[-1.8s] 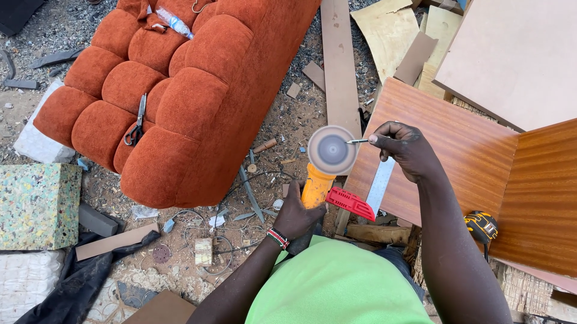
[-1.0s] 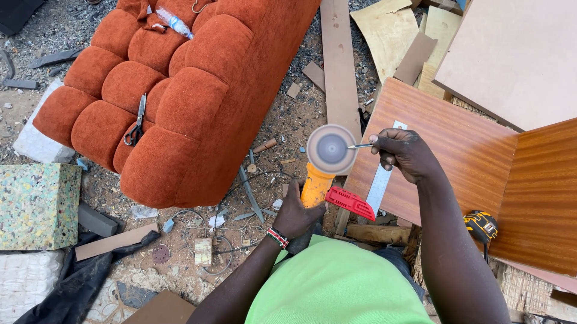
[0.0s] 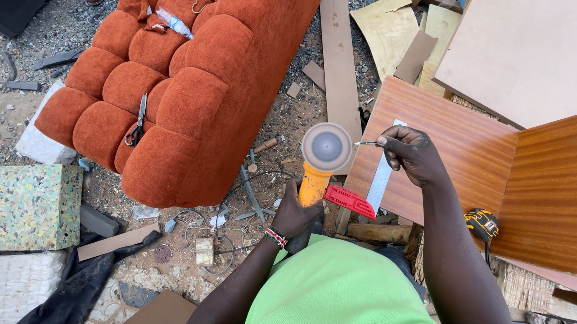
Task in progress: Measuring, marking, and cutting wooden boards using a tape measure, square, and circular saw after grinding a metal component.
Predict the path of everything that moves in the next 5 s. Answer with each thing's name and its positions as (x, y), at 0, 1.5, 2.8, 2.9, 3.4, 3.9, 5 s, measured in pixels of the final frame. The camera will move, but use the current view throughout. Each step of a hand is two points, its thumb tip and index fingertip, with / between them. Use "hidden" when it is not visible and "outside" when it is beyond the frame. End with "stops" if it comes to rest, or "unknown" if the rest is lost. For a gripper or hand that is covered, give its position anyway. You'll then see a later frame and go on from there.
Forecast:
short pencil: (371, 143) (367, 145) (367, 144) (367, 145) (369, 145) (393, 149) (364, 193)
right hand: (384, 138)/(381, 145) (379, 138)/(373, 147) (379, 138)/(374, 146) (379, 138)/(373, 148) (378, 135)/(373, 152) (401, 145)/(388, 158) (381, 190)/(368, 203)

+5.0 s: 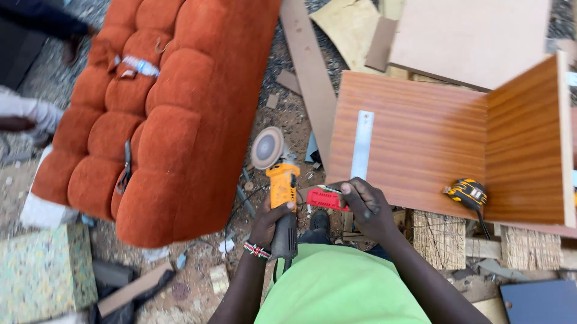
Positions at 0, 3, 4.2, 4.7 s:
orange angle grinder: (282, 187) (450, 16) hidden hidden
short pencil: (334, 191) hidden (390, 189) (385, 186)
try square with red handle: (358, 171) (360, 162) (374, 166) (374, 162)
left hand: (293, 203)/(291, 193) (359, 219)/(360, 171) (356, 207)/(369, 173) (355, 206)/(369, 172)

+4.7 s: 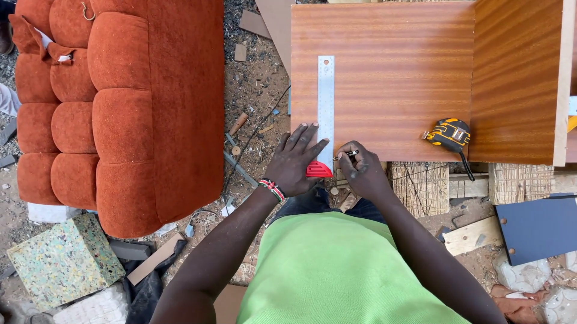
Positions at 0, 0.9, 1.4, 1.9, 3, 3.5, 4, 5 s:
short pencil: (348, 154) (349, 148) (346, 137) (347, 61) (350, 172) (469, 113) (467, 123) (442, 162)
try square with red handle: (325, 134) (325, 132) (325, 132) (325, 133) (324, 134) (313, 139) (312, 131) (413, 88)
orange and black tape measure: (450, 135) (450, 135) (450, 135) (450, 135) (450, 135) (445, 132) (441, 141) (420, 175)
left hand: (320, 180)/(329, 140) (319, 179)/(328, 141) (319, 179)/(328, 140) (318, 180)/(328, 139) (319, 180)/(327, 143) (304, 170)/(305, 150) (323, 178)/(312, 140) (404, 141)/(391, 126)
right hand: (346, 154)/(339, 158) (343, 147)/(336, 151) (343, 134)/(335, 140) (344, 58)/(334, 61) (344, 164)/(340, 168) (442, 143)/(458, 112) (433, 157)/(453, 129) (434, 170)/(433, 157)

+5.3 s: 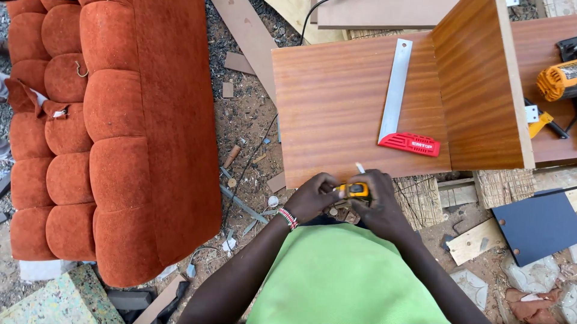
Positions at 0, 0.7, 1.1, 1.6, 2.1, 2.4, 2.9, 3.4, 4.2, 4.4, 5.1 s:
short pencil: (362, 169) (384, 153) (415, 145) (432, 153) (450, 161) (451, 160) (364, 167) (344, 167) stops
orange and black tape measure: (357, 190) (380, 171) (407, 165) (411, 164) stops
left hand: (342, 189)/(339, 182) (278, 172)/(277, 170) (285, 173)/(282, 173) (291, 174)/(282, 174) (321, 186)/(306, 170) (357, 208)/(355, 170) (357, 210)/(356, 179) (356, 210)/(354, 188) (358, 211)/(348, 205) stops
right hand: (350, 201)/(351, 179) (378, 181)/(375, 161) (407, 175)/(404, 157) (398, 175)/(421, 152) (395, 167)/(429, 151) (395, 168)/(430, 152) (357, 163)/(346, 156) (336, 169)/(331, 166) stops

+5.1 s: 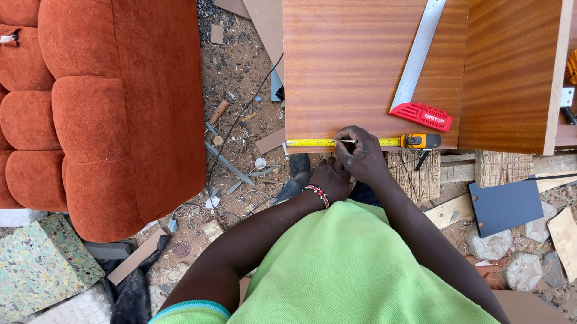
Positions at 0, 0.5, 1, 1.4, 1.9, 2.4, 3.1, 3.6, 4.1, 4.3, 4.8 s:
short pencil: (347, 141) (347, 141) (383, 139) (415, 139) (424, 165) (520, 224) hidden hidden hidden hidden hidden
orange and black tape measure: (420, 140) (420, 140) (424, 141) (414, 141) (415, 166) (501, 225) (576, 229) outside (537, 230) (536, 215) (568, 157)
orange circular saw: (572, 67) (572, 67) (572, 67) (572, 67) (572, 67) (572, 67) outside outside outside outside outside
left hand: (354, 183)/(345, 176) (353, 184)/(347, 172) (352, 183)/(361, 143) (349, 183)/(362, 143) (379, 162)/(387, 124) (520, 204)/(518, 195) outside outside (533, 207)/(544, 208) (541, 192)/(543, 187) outside
right hand: (339, 140)/(335, 136) (339, 141)/(336, 137) (374, 129)/(366, 123) (402, 151)/(415, 124) (397, 169)/(415, 153) (486, 213)/(517, 213) outside outside outside outside outside

